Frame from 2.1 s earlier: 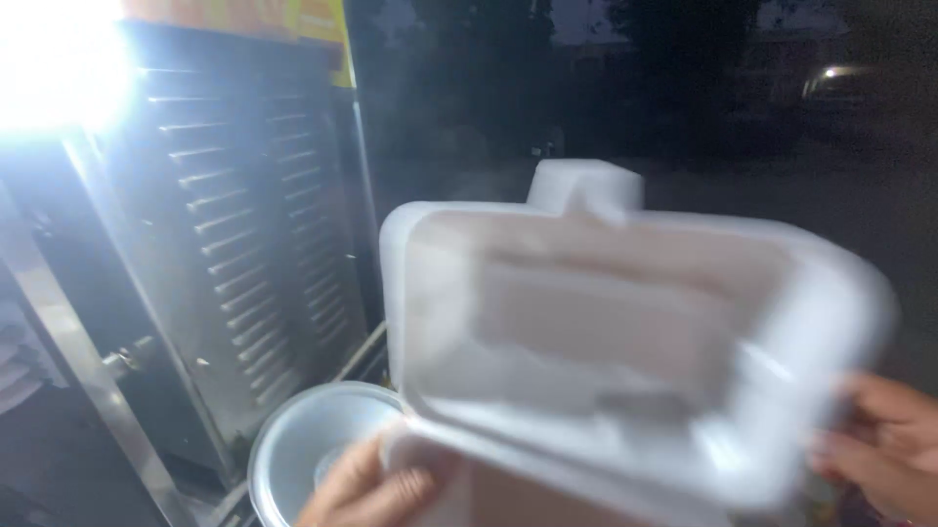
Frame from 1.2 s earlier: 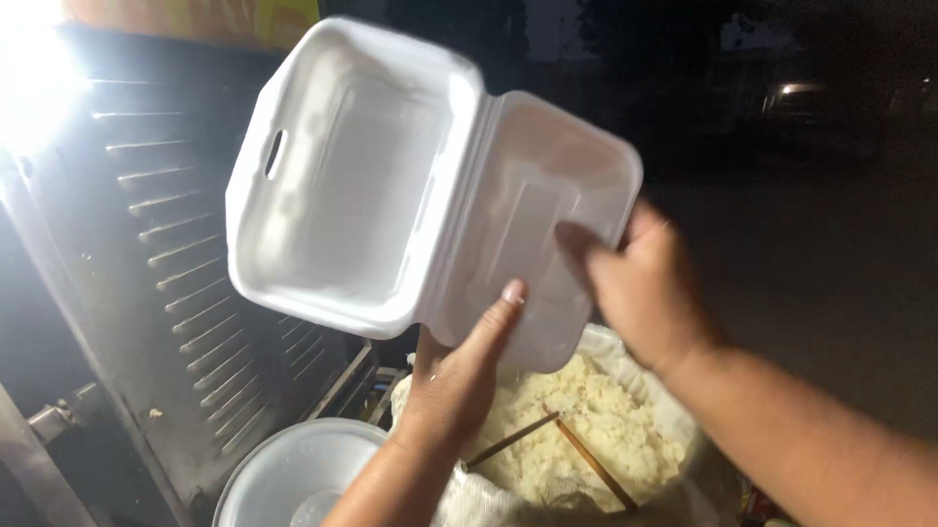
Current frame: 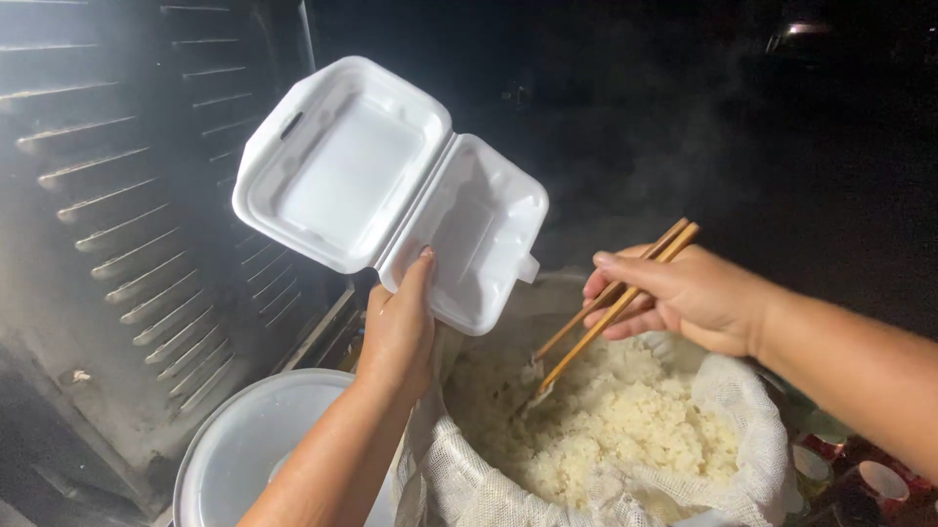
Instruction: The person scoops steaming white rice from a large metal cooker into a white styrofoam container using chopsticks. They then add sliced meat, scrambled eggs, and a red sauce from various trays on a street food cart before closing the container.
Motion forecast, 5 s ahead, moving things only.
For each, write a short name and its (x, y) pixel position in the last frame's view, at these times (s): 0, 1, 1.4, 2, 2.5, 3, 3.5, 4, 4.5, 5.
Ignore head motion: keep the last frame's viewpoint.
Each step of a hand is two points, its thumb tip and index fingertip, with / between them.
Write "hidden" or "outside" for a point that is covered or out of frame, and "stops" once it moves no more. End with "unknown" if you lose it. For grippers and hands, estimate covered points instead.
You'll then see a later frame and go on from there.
white styrofoam clamshell container: (403, 198) (408, 192) (421, 186) (423, 184) (388, 188) (487, 259) (463, 284) (476, 295) (433, 257) (322, 268)
pair of wooden chopsticks: (613, 307) (581, 307) (560, 310) (547, 319) (650, 291) (730, 149) (832, 23) outside (840, 5) (682, 256)
portion of white sticky rice: hidden (509, 392) (502, 402) (495, 400) (526, 350) (542, 285) (543, 323) (570, 306) (515, 288) (422, 283)
left hand: (438, 247)/(441, 252) (430, 246)/(423, 255) (438, 252)/(438, 257) (442, 256)/(441, 257) (427, 253)/(411, 246) (494, 258)/(555, 243) (507, 308)/(518, 276) (488, 303)/(526, 282) (443, 282)/(497, 262) (367, 292)/(384, 267)
right hand: (601, 256)/(591, 289) (579, 267)/(574, 289) (547, 292)/(543, 305) (529, 320)/(524, 334) (636, 256)/(630, 279) (690, 78)/(682, 113) outside outside outside (678, 226)/(653, 208)

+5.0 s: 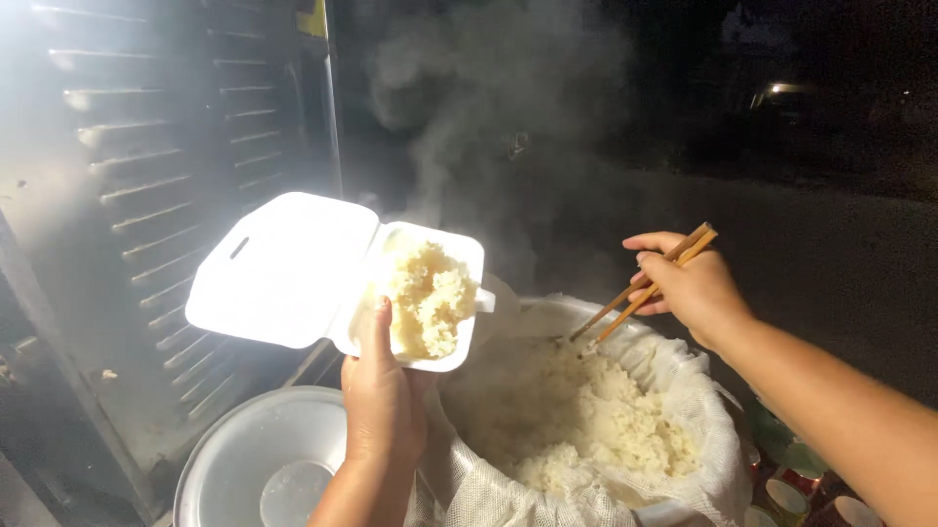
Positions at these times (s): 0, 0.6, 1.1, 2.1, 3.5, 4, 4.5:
white styrofoam clamshell container: (344, 281) (338, 282) (364, 264) (412, 286) hidden hidden (363, 325)
pair of wooden chopsticks: (645, 285) (600, 308) (658, 327) (760, 176) hidden (654, 482) (654, 482)
portion of white sticky rice: (425, 297) (416, 293) (452, 285) (482, 299) hidden hidden (441, 356)
left hand: (381, 301)/(394, 284) (390, 311)/(394, 295) (383, 284)/(414, 283) (432, 311)/(457, 279) unknown
right hand: (642, 260)/(623, 245) (600, 286)/(582, 286) (680, 279)/(639, 276) (772, 120)/(727, 131) (614, 268)/(596, 250) (695, 207)/(687, 195) (645, 369)/(598, 341)

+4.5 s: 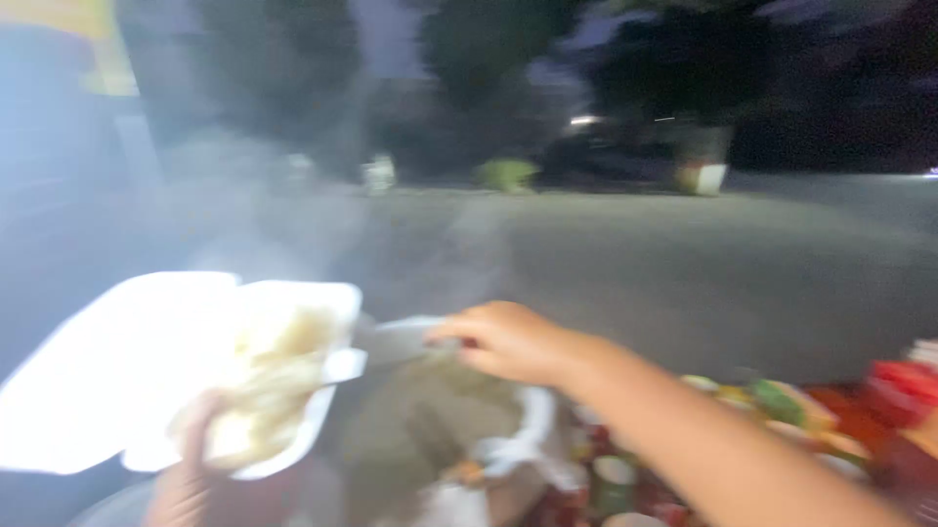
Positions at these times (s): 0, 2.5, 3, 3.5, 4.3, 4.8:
white styrofoam clamshell container: (183, 369) hidden hidden hidden outside hidden
portion of white sticky rice: (267, 381) hidden hidden hidden outside hidden

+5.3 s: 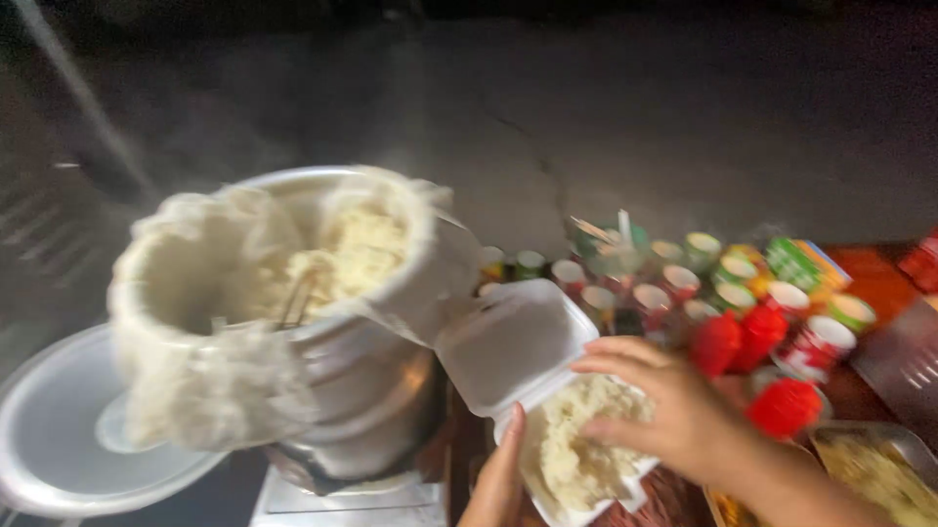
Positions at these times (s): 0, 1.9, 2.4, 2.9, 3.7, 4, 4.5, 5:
white styrofoam clamshell container: hidden hidden hidden hidden (559, 446) (551, 463) (551, 483) (542, 459)
portion of white sticky rice: hidden hidden hidden hidden (589, 479) (585, 493) (584, 517) (574, 483)
metal spoon: hidden (619, 396) (602, 412) (611, 400) (632, 441) (621, 406) (610, 418) (615, 419)
right hand: (591, 406)/(579, 356) (641, 427)/(634, 430) (615, 394)/(615, 395) (653, 380)/(648, 385) (672, 409)/(656, 404) (665, 398)/(654, 397) (634, 413)/(623, 408) (669, 406)/(655, 403)

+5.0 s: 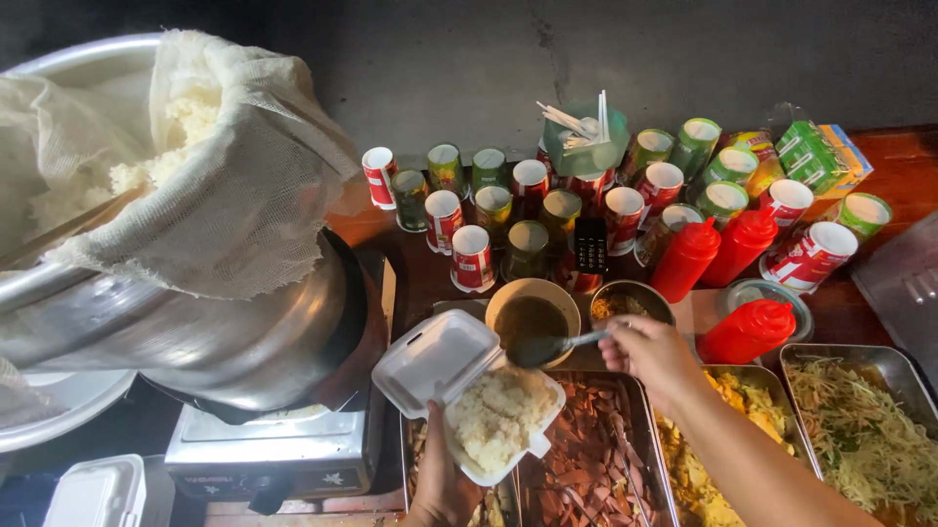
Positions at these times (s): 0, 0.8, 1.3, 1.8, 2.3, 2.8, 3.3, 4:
white styrofoam clamshell container: (466, 392) (467, 437) (466, 446) (465, 456) (464, 466) (445, 486) (431, 497) (468, 473)
portion of white sticky rice: (498, 417) (494, 477) (491, 489) (487, 501) (484, 515) outside outside (501, 516)
metal spoon: (560, 346) (559, 323) stops
metal serving tongs: (633, 490) (633, 490) (616, 481) (670, 494) outside outside outside (690, 514)
bunch of pink meat slices: hidden hidden hidden (593, 429) (514, 500) (498, 522) outside (513, 500)
left hand: (429, 403)/(480, 386) (425, 451)/(469, 441) unknown
right hand: (617, 334)/(603, 330) (621, 417)/(640, 372) outside/(668, 486) outside/(712, 510) outside outside outside outside/(730, 523)

